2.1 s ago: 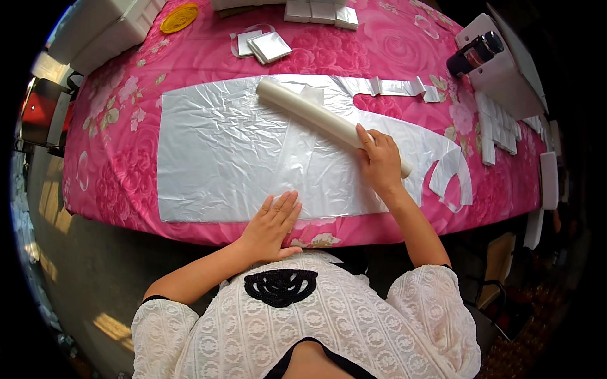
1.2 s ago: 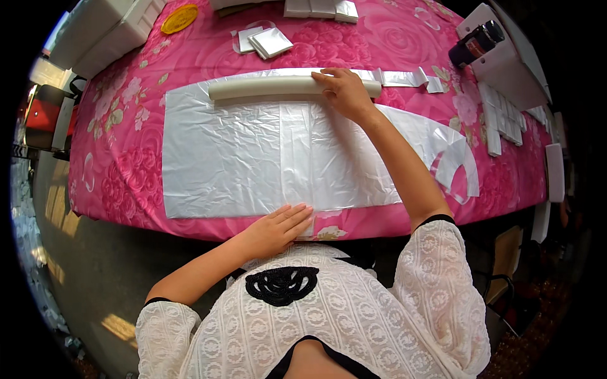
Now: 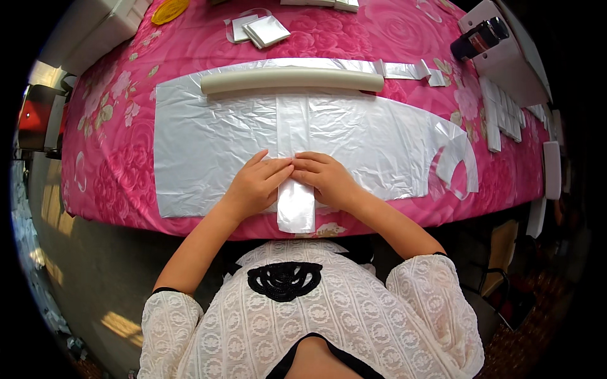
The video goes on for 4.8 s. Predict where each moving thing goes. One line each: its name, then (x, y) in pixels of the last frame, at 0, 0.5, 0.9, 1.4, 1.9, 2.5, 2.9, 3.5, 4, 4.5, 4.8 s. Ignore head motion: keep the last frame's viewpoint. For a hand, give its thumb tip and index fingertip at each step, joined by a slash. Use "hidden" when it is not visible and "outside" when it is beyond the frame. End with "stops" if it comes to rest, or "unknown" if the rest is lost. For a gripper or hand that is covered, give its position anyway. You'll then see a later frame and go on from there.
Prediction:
thin white plastic apron: (295, 163) (293, 135) (293, 125) (294, 126) (293, 166) (289, 144) (295, 144) (263, 185) (256, 163) (276, 32) (274, 28)
left hand: (281, 186)/(292, 168) (277, 157)/(271, 133) (298, 180)/(293, 143) (282, 166)/(286, 157) (283, 196)/(287, 170) (290, 163)/(272, 123) (314, 182)/(290, 129) (239, 237)/(247, 235) (231, 229)/(230, 222) (237, 227)/(237, 215) (240, 224)/(240, 212)
right hand: (307, 181)/(293, 170) (308, 146)/(307, 152) (303, 150)/(313, 131) (312, 148)/(298, 129) (314, 173)/(301, 168) (299, 145)/(307, 153) (310, 159)/(317, 150) (238, 198)/(231, 166) (252, 167)/(252, 163) (293, 33)/(299, 33) (326, 83)/(327, 67)

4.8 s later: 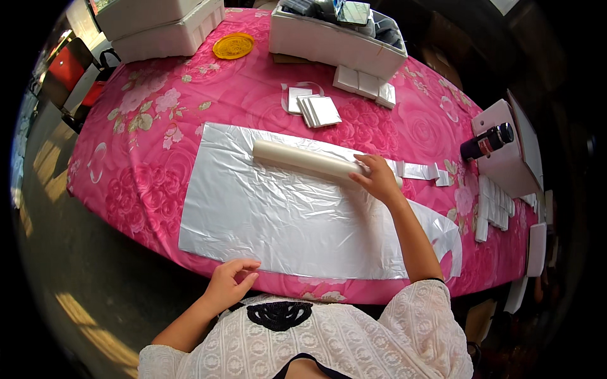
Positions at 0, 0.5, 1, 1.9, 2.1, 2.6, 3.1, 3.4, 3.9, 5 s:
white plastic tube: (322, 164) (326, 224) (347, 229) (351, 229) (357, 232) stops
thin white plastic apron: (303, 208) (303, 208) (303, 208) (364, 223) (379, 231) (320, 219) (302, 211) (320, 219) (320, 219) (306, 220)
left hand: (256, 275)/(258, 265) (325, 262)/(331, 226) (338, 271)/(348, 237) (346, 270)/(354, 238) (352, 267)/(358, 239) (256, 217)/(257, 215) (218, 199)/(220, 197) (295, 206)/(306, 189) (344, 235)/(352, 205) (347, 238)/(355, 207)
right hand: (354, 171)/(358, 156) (343, 255)/(347, 234) (454, 239)/(465, 233) (447, 229)/(451, 229) (417, 235)/(425, 232) (341, 290)/(356, 286) (350, 297)/(358, 299) (352, 300)/(359, 300) (349, 277)/(360, 286) (294, 174)/(293, 150)

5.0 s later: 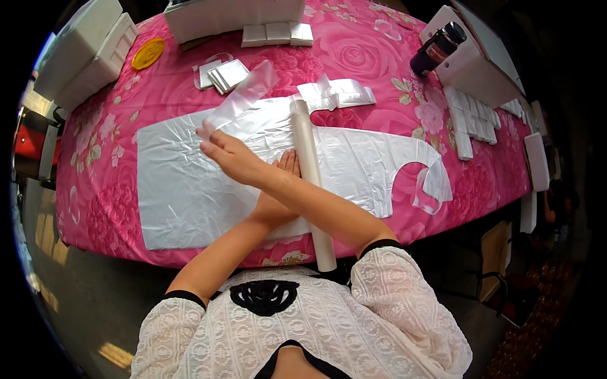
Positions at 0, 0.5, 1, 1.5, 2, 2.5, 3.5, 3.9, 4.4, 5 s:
white plastic tube: (313, 183) (316, 179) (230, 196) (173, 196) (163, 182) (171, 143) (197, 173) (224, 205) (231, 227) (231, 227)
thin white plastic apron: (242, 185) (239, 179) (216, 182) (166, 174) (151, 158) (159, 123) (192, 145) (228, 184) (242, 193) (242, 199)
left hand: (300, 191)/(297, 157) (299, 192)/(298, 159) (169, 241)/(170, 225) (192, 267)/(165, 252) (166, 279)/(200, 254) (217, 233)/(205, 223) (184, 254)/(231, 252) (220, 243)/(224, 250) (226, 266)/(225, 268) (227, 270)/(226, 269)
right hand: (205, 144)/(207, 122) (293, 200)/(285, 177) (211, 274)/(202, 260) (163, 228)/(151, 207) (140, 184)/(142, 168) (179, 193)/(187, 176) (207, 251)/(204, 236) (225, 237)/(231, 223) (223, 236)/(228, 216) (265, 142)/(267, 147)

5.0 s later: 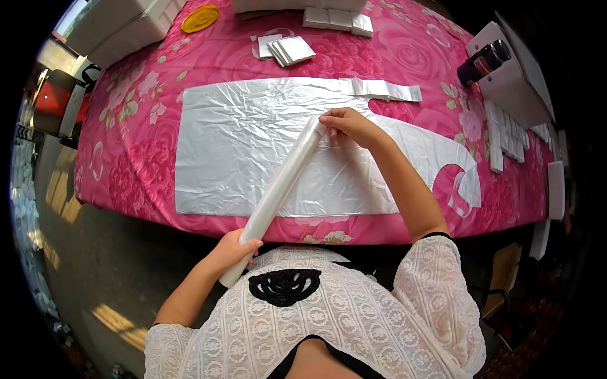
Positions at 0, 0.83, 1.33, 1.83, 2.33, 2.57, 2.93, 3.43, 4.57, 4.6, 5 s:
white plastic tube: (271, 201) (274, 239) (302, 160) (311, 166) (347, 155) (315, 164) (314, 91) (313, 99) stops
thin white plastic apron: (288, 173) (335, 137) (317, 139) (312, 148) (312, 164) (308, 151) (311, 165) (309, 168) (310, 143) stops
left hand: (262, 244)/(259, 243) (229, 267)/(231, 251) (299, 220)/(310, 185) (319, 243)/(319, 200) (310, 243)/(325, 208) (308, 241)/(327, 215) (304, 248)/(321, 224) (298, 243)/(310, 229) (316, 204)/(308, 163) (316, 203)/(308, 164) (299, 180)/(302, 173)
right hand: (321, 120)/(320, 126) (377, 86)/(377, 87) (345, 88)/(346, 89) (331, 177)/(325, 155) (369, 171)/(364, 150) (336, 172)/(322, 154) (329, 99)/(321, 79) (327, 206)/(308, 188) (320, 171)/(329, 152) (320, 170)/(327, 150) (322, 168)/(312, 146)

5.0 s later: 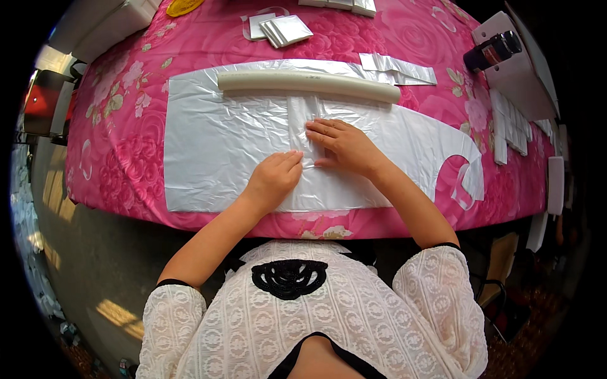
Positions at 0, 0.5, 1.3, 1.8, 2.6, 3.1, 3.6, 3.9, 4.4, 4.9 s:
white plastic tube: (310, 82) (310, 82) (310, 82) (310, 82) (310, 82) (310, 82) (305, 85) (322, 130) (343, 157) (344, 155)
thin white plastic apron: (303, 133) (310, 166) (306, 143) (312, 143) (246, 228) (304, 27) (315, 33) stops
left hand: (295, 171)/(299, 163) (301, 199)/(307, 179) (302, 156)/(290, 118) (328, 178)/(303, 127) (249, 234)/(255, 236) (254, 232)/(255, 219) (264, 230)/(264, 218) (298, 203)/(299, 172) (344, 200)/(350, 162) (347, 202)/(352, 166)
right hand: (320, 157)/(309, 133) (330, 177)/(315, 171) (317, 146)/(325, 155) (322, 159)/(331, 153) (233, 240)/(222, 221) (313, 30)/(314, 31) (350, 94)/(356, 77) (346, 171)/(351, 156) (435, 146)/(443, 132) (425, 129)/(433, 112)

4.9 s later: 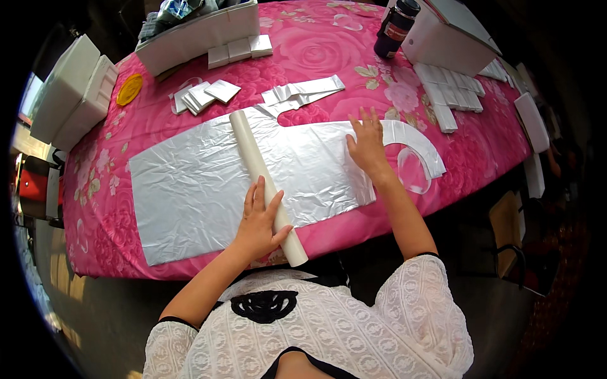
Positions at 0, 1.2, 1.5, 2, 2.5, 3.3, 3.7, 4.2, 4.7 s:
white plastic tube: (267, 187) (266, 188) (267, 187) (273, 184) (279, 182) (282, 184) (293, 185) (294, 184) (286, 182)
thin white plastic apron: (292, 172) (288, 177) (293, 169) (293, 169) (300, 173) (248, 186) (245, 190) (238, 185) (236, 183)
left hand: (289, 228)/(281, 194) (290, 234)/(282, 199) (291, 231)/(284, 197) (298, 225)/(290, 195) (301, 217)/(292, 185) (169, 209)/(171, 206) (145, 211)/(146, 200) (275, 198)/(271, 170) (280, 201)/(273, 173)
right hand: (352, 135)/(354, 115) (404, 92)/(424, 90) (304, 182)/(305, 153) (417, 140)/(420, 133) (366, 159)/(372, 156) (299, 258)/(317, 253) (312, 259)/(324, 255) (310, 260)/(325, 258) (272, 131)/(280, 145)

